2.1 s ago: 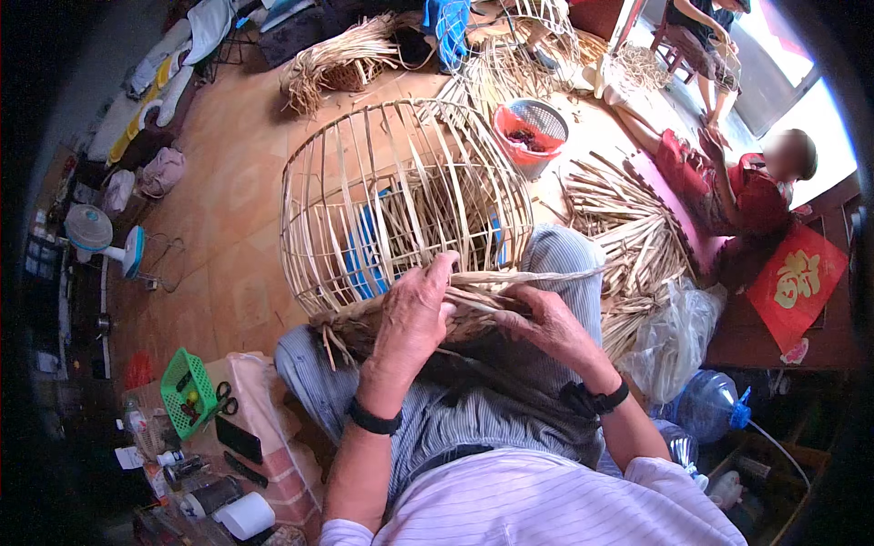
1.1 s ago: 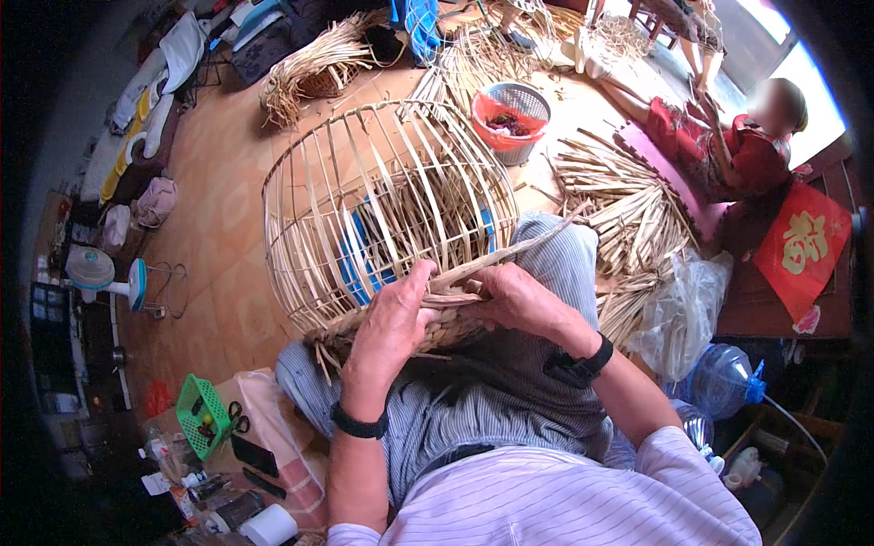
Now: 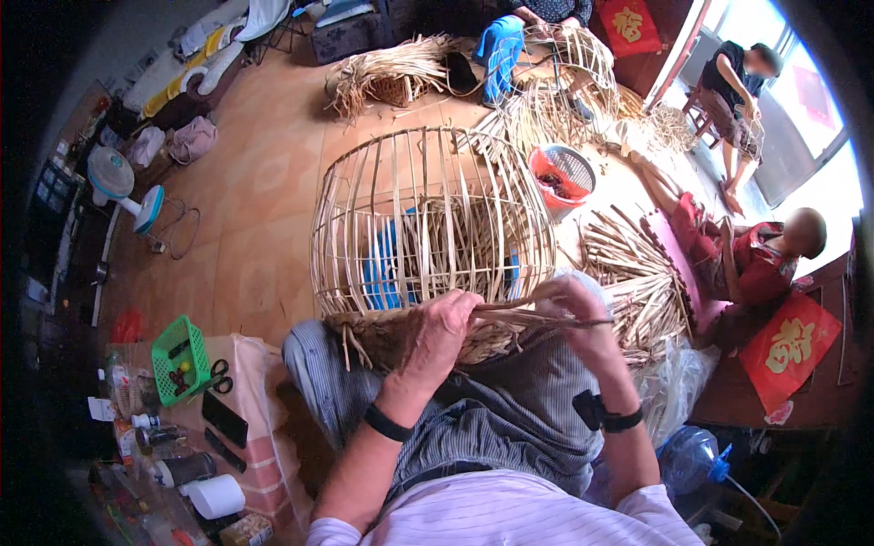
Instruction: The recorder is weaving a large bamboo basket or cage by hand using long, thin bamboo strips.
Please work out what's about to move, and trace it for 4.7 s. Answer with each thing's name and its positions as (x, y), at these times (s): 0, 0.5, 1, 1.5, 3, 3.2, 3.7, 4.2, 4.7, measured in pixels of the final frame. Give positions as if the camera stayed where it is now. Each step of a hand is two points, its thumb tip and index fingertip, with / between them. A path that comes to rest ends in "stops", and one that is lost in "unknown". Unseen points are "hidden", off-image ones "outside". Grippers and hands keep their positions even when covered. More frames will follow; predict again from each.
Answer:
long tapered weaving strip: (539, 319) (533, 322) hidden hidden (554, 356) (559, 358) (574, 361) (542, 356) (509, 350)
left hand: (470, 316)/(478, 303) (462, 312)/(471, 298) (476, 342)/(480, 286) (474, 338)/(478, 294) (471, 309)/(470, 288) (472, 297)/(465, 282) stops
right hand: (541, 308)/(537, 295) (486, 308)/(486, 294) (498, 255)/(497, 255) (499, 288)/(495, 271) (495, 299)/(504, 275) (490, 308)/(495, 277) (491, 299)/(494, 286) (498, 298)/(507, 299) (499, 311)/(508, 294)

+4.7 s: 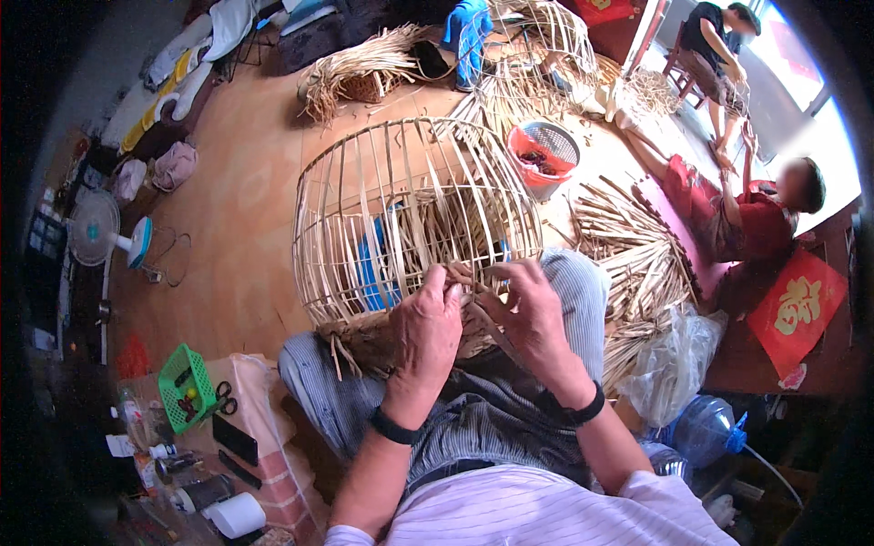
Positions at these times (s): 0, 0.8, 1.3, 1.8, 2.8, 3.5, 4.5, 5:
long tapered weaving strip: (503, 341) (516, 351) (506, 338) hidden hidden hidden (466, 349) (457, 341)
left hand: (456, 288)/(449, 278) (459, 288)/(456, 272) (458, 299)/(466, 281) (459, 293)/(463, 278) (462, 333)/(463, 299) (414, 348)/(412, 325) (401, 311)/(413, 293) (394, 296)/(401, 292)
right hand: (487, 302)/(495, 283) (536, 290)/(540, 273) (489, 294)/(490, 271) (480, 295)/(489, 280) (498, 313)/(501, 282) (454, 341)/(453, 323) (489, 323)/(498, 316) (480, 318)/(475, 305)

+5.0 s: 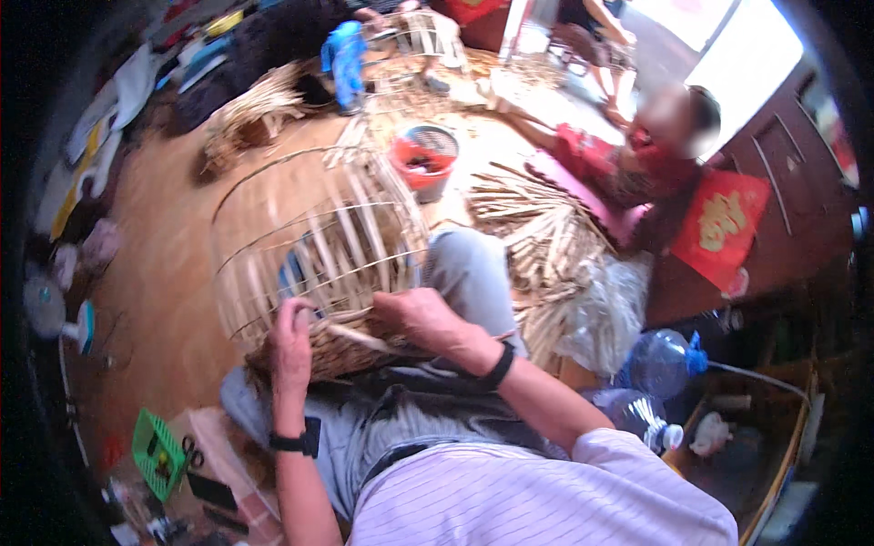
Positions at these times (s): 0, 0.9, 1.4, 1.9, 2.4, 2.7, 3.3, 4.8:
large half-woven basket frame: (321, 257) (340, 242) stops
long tapered weaving strip: (369, 341) (386, 356) (415, 361) (412, 364) (412, 363) (411, 372) (410, 391) (422, 369)
bunch of dried strips: hidden hidden hidden hidden hidden (484, 303) (486, 295) (627, 194)
left hand: (302, 312)/(308, 308) (293, 318)/(289, 314) (290, 315)/(287, 313) (287, 319)/(284, 316) (286, 318)/(282, 315) (282, 325)/(277, 323) (269, 346)/(264, 344) (290, 331)/(287, 329)
right hand: (385, 316)/(378, 306) (408, 322)/(408, 311) (531, 333)/(534, 327) (512, 368)/(513, 368) (521, 367)/(519, 364) (492, 342)/(489, 333) (465, 329)/(458, 314) (618, 244)/(622, 235)

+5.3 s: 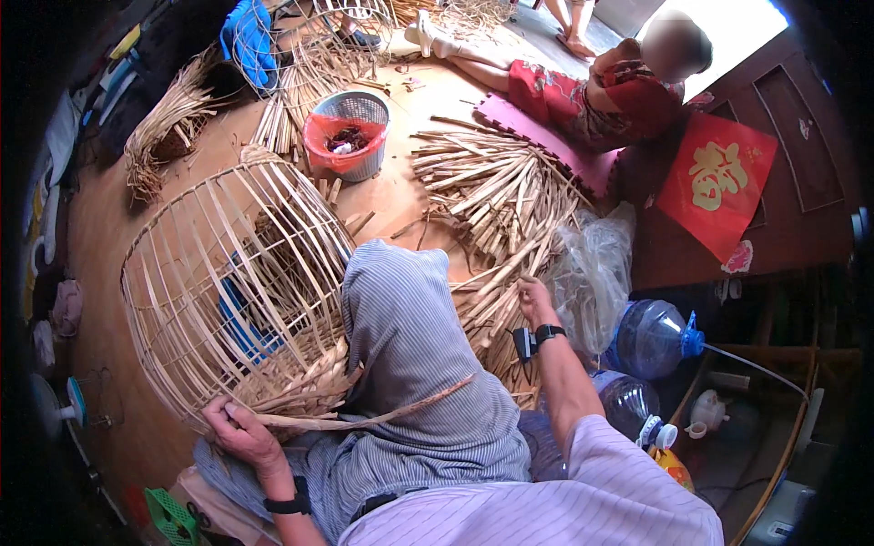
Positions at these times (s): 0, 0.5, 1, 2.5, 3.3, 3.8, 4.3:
large half-woven basket frame: (236, 293) (242, 286) (227, 310) (209, 345) (210, 342) stops
long tapered weaving strip: (371, 420) (373, 421) (359, 421) (317, 447) (317, 447) hidden hidden
long flat tan strip: hidden hidden hidden (243, 362) (339, 386) (344, 379) (363, 389)
left hand: (228, 405)/(225, 397) (226, 404)/(221, 394) (242, 401)/(238, 392) (183, 449)/(186, 438) (259, 402)/(249, 390) (249, 396)/(242, 381) (266, 407)/(254, 396)
right hand: (518, 283)/(517, 272) (515, 303)/(515, 287) (559, 276)/(558, 284) (521, 345)/(510, 319) (300, 404)/(293, 386) (279, 388)/(269, 381) (307, 403)/(287, 389)

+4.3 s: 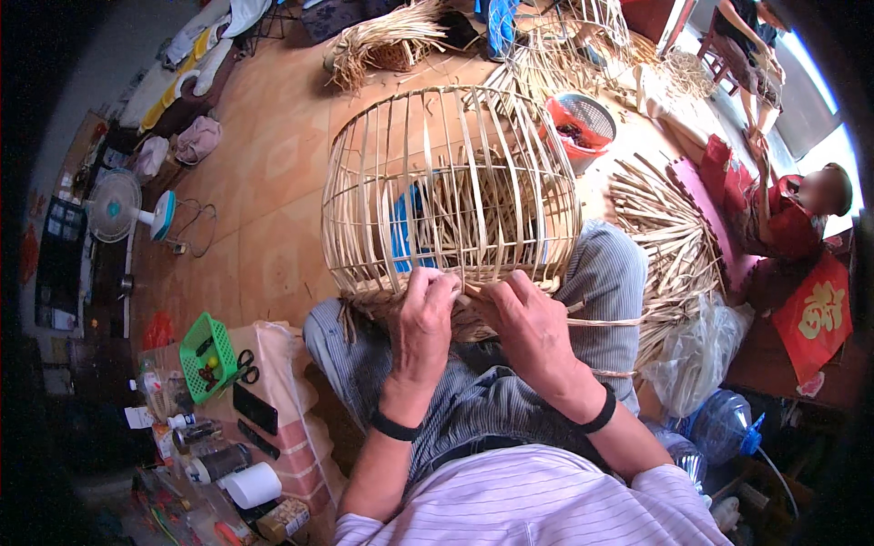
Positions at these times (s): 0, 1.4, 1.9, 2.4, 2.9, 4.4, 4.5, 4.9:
long tapered weaving strip: hidden (499, 326) (462, 322) (533, 250) (473, 180) (525, 257) (530, 257) (575, 288)
long flat tan strip: (563, 321) (556, 308) (554, 310) (530, 313) hidden (526, 336) (526, 336) (534, 338)
left hand: (452, 298)/(453, 281) (456, 286)/(466, 266) (458, 285)/(469, 266) (449, 292)/(466, 273) (477, 327)/(465, 262) (457, 315)/(469, 273) (450, 306)/(463, 269) (465, 289)/(488, 268)
right hand: (497, 313)/(493, 290) (500, 348)/(512, 323) (461, 341)/(457, 332) (549, 253)/(524, 243) (476, 177)/(468, 180) (546, 306)/(545, 300) (544, 302)/(542, 299) (595, 257)/(578, 276)

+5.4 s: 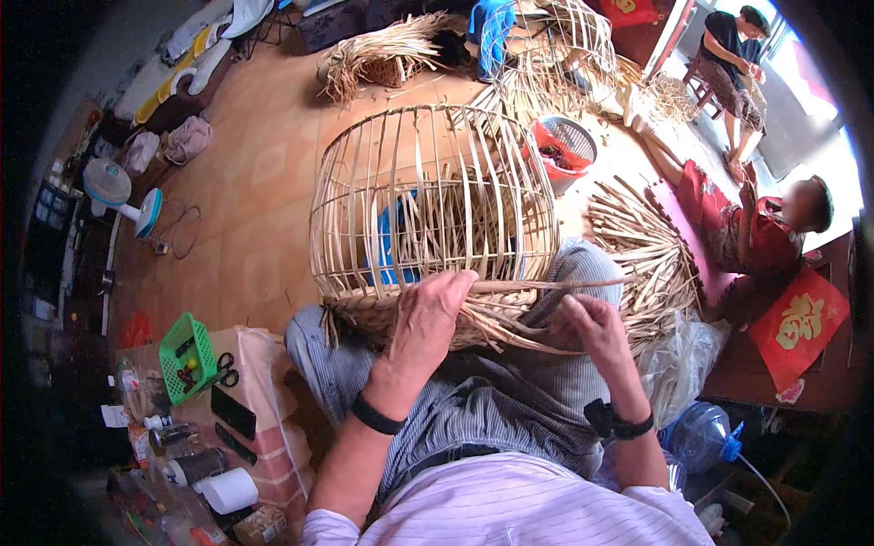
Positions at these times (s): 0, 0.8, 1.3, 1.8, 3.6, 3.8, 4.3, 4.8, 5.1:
large half-woven basket frame: (433, 225) (444, 220) (450, 221) (460, 218) (454, 217) (458, 215) (439, 224) (441, 222) (446, 220)
long tapered weaving strip: (544, 285) (578, 293) (544, 282) (534, 285) (534, 286) (547, 284) (511, 283) hidden hidden
flat pale strip: hidden hidden hidden hidden (600, 336) (622, 337) (569, 293) (544, 313) (564, 321)
left hand: (454, 289)/(470, 274) (452, 297)/(473, 273) (436, 292)/(457, 273) (427, 291)/(434, 263) (429, 296)/(430, 274) (443, 292)/(449, 268) (452, 291)/(456, 277) (452, 290)/(459, 283) (451, 297)/(460, 278)
right hand: (567, 297)/(554, 305) (505, 295)/(511, 284) (510, 342)/(515, 333) (614, 365)/(616, 368) (611, 337)/(616, 328) (630, 326)/(633, 323) (580, 319)/(579, 292) (512, 314)/(507, 285) (499, 312)/(495, 285)

